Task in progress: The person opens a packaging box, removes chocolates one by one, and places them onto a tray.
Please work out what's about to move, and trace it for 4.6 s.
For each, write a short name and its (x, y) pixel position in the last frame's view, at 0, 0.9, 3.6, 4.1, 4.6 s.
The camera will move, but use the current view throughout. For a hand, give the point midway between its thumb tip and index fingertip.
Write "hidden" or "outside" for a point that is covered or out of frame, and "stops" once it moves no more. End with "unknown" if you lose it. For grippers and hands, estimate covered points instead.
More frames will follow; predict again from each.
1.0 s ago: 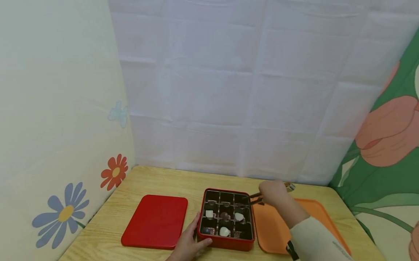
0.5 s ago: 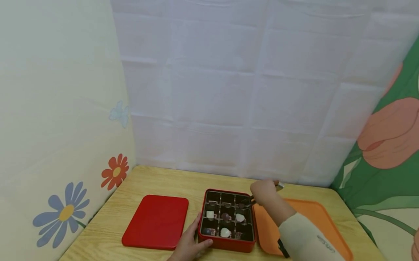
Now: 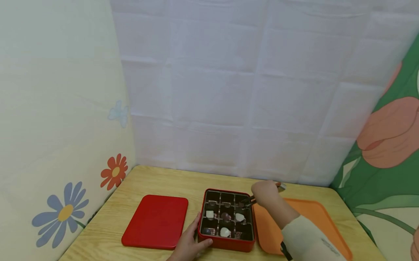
metal tongs: (268, 198) (277, 202) hidden hidden (296, 214)
brown square chocolate: (241, 204) (243, 196) hidden (282, 203) (282, 203)

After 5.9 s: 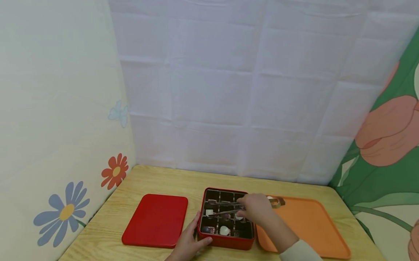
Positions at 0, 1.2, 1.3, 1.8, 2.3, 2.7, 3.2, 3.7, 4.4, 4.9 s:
metal tongs: (245, 206) (232, 202) (232, 202) (232, 203) (239, 202) (249, 203) (271, 209) (292, 216) (298, 223) (297, 223)
white square chocolate: (209, 212) (209, 212) (209, 212) (209, 213) (210, 209) (215, 204) (233, 200) (255, 200) (262, 210) (262, 210)
right hand: (230, 210) (223, 209) (223, 210) (222, 211) (227, 211) (233, 208) (252, 211) (272, 217) (279, 225) (278, 225)

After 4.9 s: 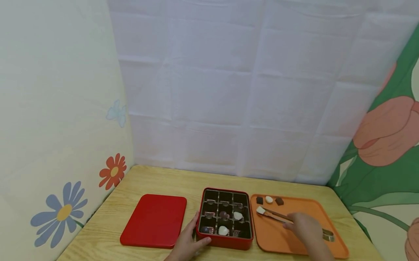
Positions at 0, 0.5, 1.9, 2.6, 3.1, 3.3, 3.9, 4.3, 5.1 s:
metal tongs: (295, 223) (299, 224) (295, 215) (270, 211) (259, 211) (257, 211) (253, 209) stops
right hand: (277, 225) (280, 227) (273, 216) (252, 214) (245, 216) (243, 215) (242, 217) (238, 217) (239, 218)

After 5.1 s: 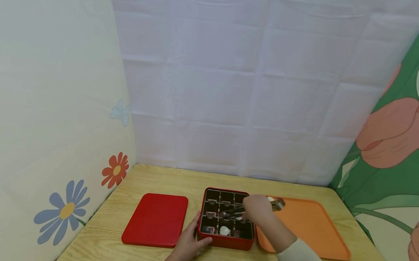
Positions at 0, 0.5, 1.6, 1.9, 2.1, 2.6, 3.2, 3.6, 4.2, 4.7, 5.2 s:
metal tongs: (253, 210) (259, 207) (295, 217) (305, 222) (308, 226) (311, 230) (310, 229) (312, 230) (306, 220) (296, 218) (282, 219)
round brown chocolate: (224, 215) (227, 208) (259, 201) (268, 205) (272, 208) (276, 212) stops
right hand: (240, 218) (246, 216) (276, 220) (284, 225) (288, 229) (292, 233) (292, 232) (293, 229) (284, 219) (274, 218) (264, 221)

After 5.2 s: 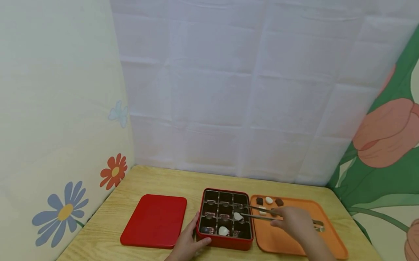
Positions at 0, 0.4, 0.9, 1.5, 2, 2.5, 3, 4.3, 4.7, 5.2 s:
metal tongs: (281, 218) (276, 218) (270, 214) (264, 212) (264, 212) (268, 212) (277, 213) (310, 230) (315, 235) (315, 236)
white heart-shaped chocolate: (238, 216) (238, 216) (238, 216) (238, 216) (238, 216) (239, 214) (241, 208) (277, 204) (283, 207) (284, 209)
right hand: (263, 221) (259, 221) (258, 223) (254, 219) (252, 219) (256, 222) (259, 219) (291, 228) (297, 232) (297, 234)

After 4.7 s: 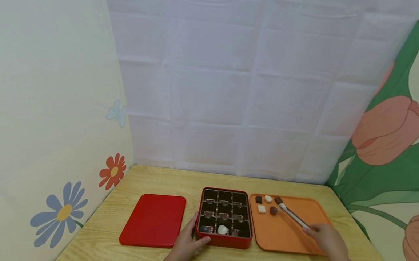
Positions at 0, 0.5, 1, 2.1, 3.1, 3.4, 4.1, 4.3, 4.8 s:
metal tongs: (314, 233) (314, 234) (314, 233) (287, 222) (253, 220) (243, 218) (235, 216) (233, 218) (232, 219)
white heart-shaped chocolate: (282, 206) (282, 208) (274, 204) stops
right hand: (296, 231) (296, 232) (297, 233) (269, 221) (236, 223) (230, 222) (222, 227) stops

